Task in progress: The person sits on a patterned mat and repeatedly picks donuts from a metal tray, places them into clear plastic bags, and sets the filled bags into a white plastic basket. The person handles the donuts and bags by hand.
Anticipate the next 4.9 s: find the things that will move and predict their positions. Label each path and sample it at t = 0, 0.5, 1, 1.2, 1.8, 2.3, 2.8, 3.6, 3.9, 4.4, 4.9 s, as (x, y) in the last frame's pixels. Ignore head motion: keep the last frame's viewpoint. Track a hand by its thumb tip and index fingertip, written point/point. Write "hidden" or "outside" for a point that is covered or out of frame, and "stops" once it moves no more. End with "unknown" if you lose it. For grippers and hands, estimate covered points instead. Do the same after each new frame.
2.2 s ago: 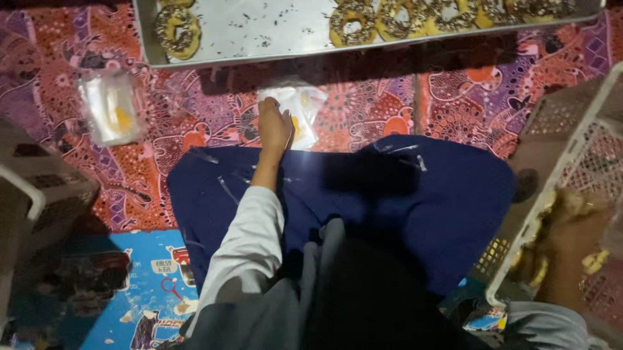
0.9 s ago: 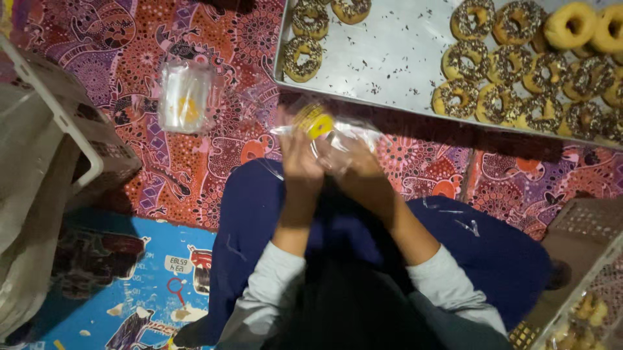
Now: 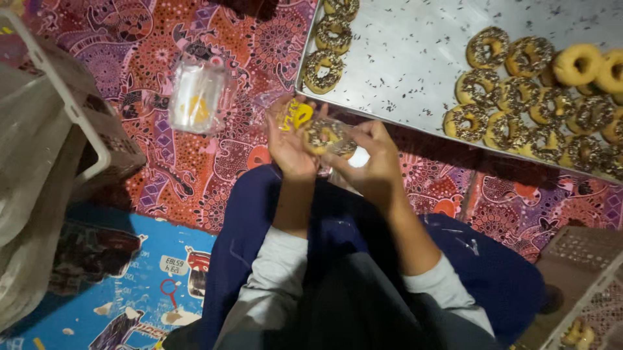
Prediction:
chocolate sprinkle donut: (328, 138) (310, 146) (283, 232) (270, 247) (279, 233) (274, 204) (381, 184) (410, 195) stops
chocolate sprinkle donut: (322, 71) (322, 71) (322, 71) (322, 71) (322, 71) (322, 71) (322, 71) (322, 71) (322, 71) (322, 71) (337, 99)
clear plastic bag with yellow logo: (296, 116) (302, 130) (286, 220) (273, 234) (282, 223) (275, 200) (381, 183) (410, 195) stops
clear plastic bag with yellow logo: hidden hidden hidden hidden hidden hidden hidden (362, 166) (338, 147) (285, 140) (259, 128)
left hand: (265, 121)/(284, 101) (324, 174)/(310, 162) (273, 227)/(271, 224) (260, 221)/(267, 216) (261, 226)/(264, 214) (252, 218)/(255, 217) (359, 179)/(353, 177) (348, 157)/(341, 143) (352, 185)/(347, 174) (262, 127)/(265, 118) (230, 130)/(248, 112)
right hand: (331, 166)/(343, 133) (322, 170)/(329, 131) (298, 224)/(295, 210) (280, 237)/(283, 233) (300, 221)/(297, 197) (300, 198)/(296, 200) (390, 175)/(397, 163) (375, 172)/(378, 160) (346, 177)/(347, 158) (318, 138)/(313, 123) (332, 128)/(342, 86)

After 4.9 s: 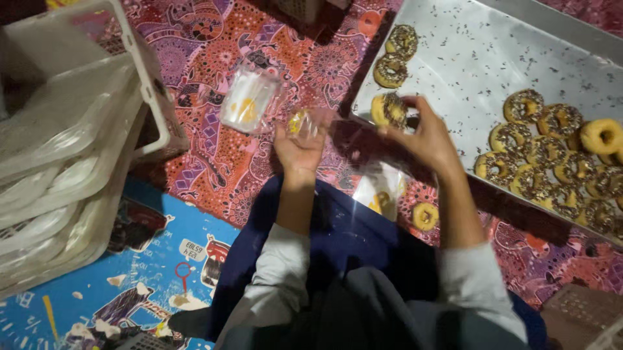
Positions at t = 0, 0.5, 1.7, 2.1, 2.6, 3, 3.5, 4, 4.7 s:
chocolate sprinkle donut: (388, 111) (380, 147) (307, 224) (310, 218) (314, 242) (306, 223) (426, 213) (430, 228) (430, 228)
clear plastic bag with yellow logo: (304, 124) (374, 132) (311, 216) (316, 215) (311, 232) (305, 222) (426, 213) (430, 228) (430, 228)
clear plastic bag with yellow logo: hidden hidden hidden hidden hidden hidden hidden (388, 186) (365, 165)
left hand: (275, 120)/(298, 107) (360, 143)/(372, 123) (291, 208)/(300, 203) (295, 218)/(301, 207) (291, 213)/(304, 214) (307, 227)/(301, 236) (384, 185)/(382, 171) (391, 185)/(384, 170) (352, 165)/(344, 146)
right hand: (379, 137)/(395, 101) (379, 164)/(406, 135) (339, 194)/(338, 175) (339, 198)/(341, 177) (329, 215)/(317, 216) (336, 227)/(337, 228) (445, 214)/(450, 208) (399, 183)/(397, 181) (377, 187)/(374, 165)

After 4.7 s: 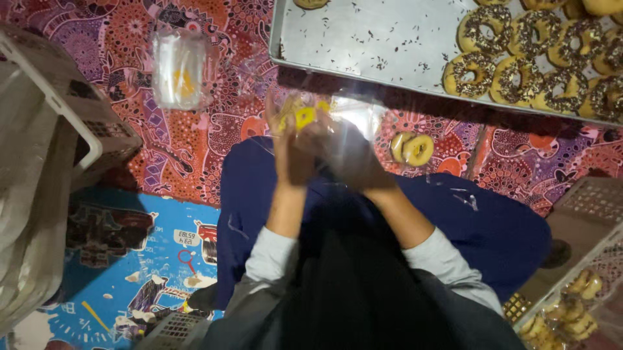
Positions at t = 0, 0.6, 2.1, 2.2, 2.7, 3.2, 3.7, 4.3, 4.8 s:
chocolate sprinkle donut: (400, 148) (400, 148) (400, 148) (400, 148) (400, 148) (400, 148) (412, 151) (447, 161) outside
chocolate sprinkle donut: (419, 151) (419, 151) (419, 151) (419, 151) (419, 151) (419, 151) (432, 156) (436, 159) outside
chocolate sprinkle donut: (311, 3) (307, 33) (264, 205) (261, 225) (275, 198) (299, 187) (420, 158) (443, 161) outside
clear plastic bag with yellow logo: (400, 148) (400, 148) (400, 148) (400, 148) (400, 148) (400, 148) (412, 151) (447, 161) outside
clear plastic bag with yellow logo: (419, 151) (419, 151) (419, 151) (419, 151) (419, 151) (419, 151) (432, 156) (436, 159) outside
clear plastic bag with yellow logo: (306, 118) (243, 90) (269, 196) (260, 216) (274, 196) (299, 187) (420, 158) (444, 161) outside
left hand: (294, 121)/(280, 100) (213, 94)/(232, 73) (245, 205)/(247, 196) (234, 207)/(237, 195) (250, 192)/(256, 190) (285, 206)/(286, 206) (416, 162)/(410, 158) (392, 150)/(389, 138) (359, 122)/(358, 119)
right hand: (319, 143)/(314, 116) (306, 56)/(317, 24) (285, 164)/(279, 148) (287, 181)/(283, 163) (277, 180)/(267, 176) (336, 198)/(332, 182) (441, 152)/(453, 143) (459, 180)/(457, 166) outside

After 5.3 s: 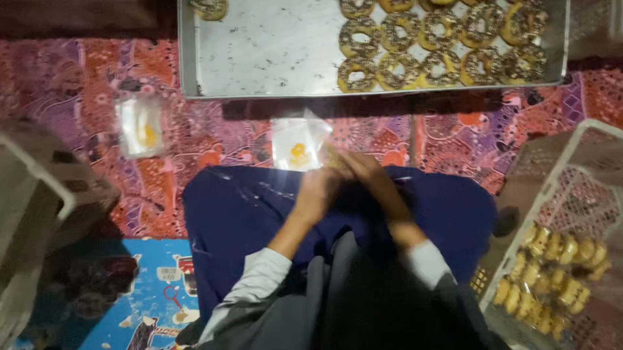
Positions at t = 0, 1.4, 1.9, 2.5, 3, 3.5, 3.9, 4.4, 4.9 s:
chocolate sprinkle donut: (208, 8) (208, 8) (207, 16) (210, 100) (221, 194) (218, 222) (228, 222) (238, 222) (229, 227)
clear plastic bag with yellow logo: (332, 160) (253, 114) (181, 97) (228, 86) (240, 182) (236, 213) (232, 183) (245, 215) (233, 221)
left hand: (328, 176)/(331, 172) (214, 121)/(199, 105) (135, 96)/(134, 82) (176, 103)/(198, 65) (199, 205)/(206, 197) (203, 205)/(209, 195) (198, 209)/(194, 199) (217, 230)/(208, 227) (198, 212)/(204, 210)
right hand: (372, 162)/(370, 154) (252, 141)/(244, 121) (207, 33)/(223, 2) (206, 117)/(202, 75) (210, 202)/(206, 184) (196, 218)/(179, 206) (230, 202)/(226, 187) (239, 193)/(238, 199) (223, 200)/(224, 200)

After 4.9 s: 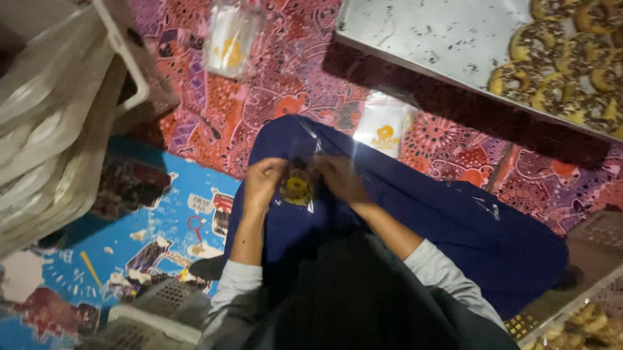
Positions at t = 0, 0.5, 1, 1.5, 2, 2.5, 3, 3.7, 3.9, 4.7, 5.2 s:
chocolate sprinkle donut: (297, 186) (346, 139) (396, 148) (437, 154) stops
chocolate sprinkle donut: (513, 82) (513, 82) (513, 82) (513, 82) (546, 79) (471, 61) (421, 99) (329, 175) (306, 195) (301, 161) (304, 184)
clear plastic bag with yellow logo: (297, 181) (344, 140) (393, 148) (437, 154) stops
clear plastic bag with yellow logo: hidden hidden hidden (462, 127) (432, 92) (370, 65) (432, 77) (329, 180) (300, 194) (302, 162) (304, 181)
left hand: (281, 160)/(285, 161) (346, 154)/(342, 153) (397, 117)/(396, 113) (412, 115)/(415, 107) (381, 80)/(383, 81) (329, 68)/(356, 56) (385, 78)/(413, 60) (308, 169)/(313, 168) (293, 171)/(298, 171) (299, 165)/(287, 151) (284, 161)/(290, 157)
right hand: (318, 158)/(314, 158) (379, 142)/(378, 137) (442, 122)/(458, 112) (440, 133)/(448, 115) (511, 75)/(553, 68) (472, 83)/(484, 48) (413, 110)/(442, 76) (344, 173)/(343, 160) (317, 189)/(314, 183) (321, 174)/(315, 156) (323, 154)/(316, 156)

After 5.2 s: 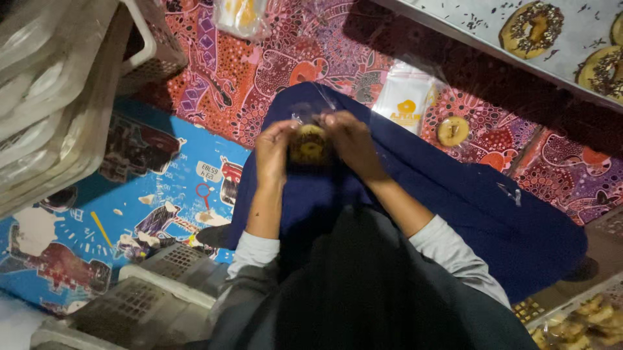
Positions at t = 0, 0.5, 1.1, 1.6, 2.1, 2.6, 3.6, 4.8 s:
chocolate sprinkle donut: (310, 145) (335, 119) (408, 129) (455, 136) stops
chocolate sprinkle donut: (531, 29) (531, 29) (531, 29) (531, 29) (531, 29) (446, 86) (420, 102) (318, 155)
clear plastic bag with yellow logo: (310, 139) (334, 119) (406, 129) (455, 136) stops
clear plastic bag with yellow logo: hidden hidden hidden (428, 101) (396, 67) (386, 57) (419, 83) (318, 153)
left hand: (289, 123)/(296, 120) (324, 136)/(323, 138) (413, 94)/(415, 89) (421, 82)/(417, 74) (392, 53)/(391, 49) (378, 41)/(384, 38) (413, 50)/outside (309, 134)/(313, 129)
right hand: (331, 115)/(323, 117) (357, 120)/(362, 114) (450, 97)/(474, 86) (448, 100)/(453, 83) (513, 62)/(534, 38) (448, 108)/(469, 62) (428, 127)/(452, 95) (323, 150)/(321, 141)

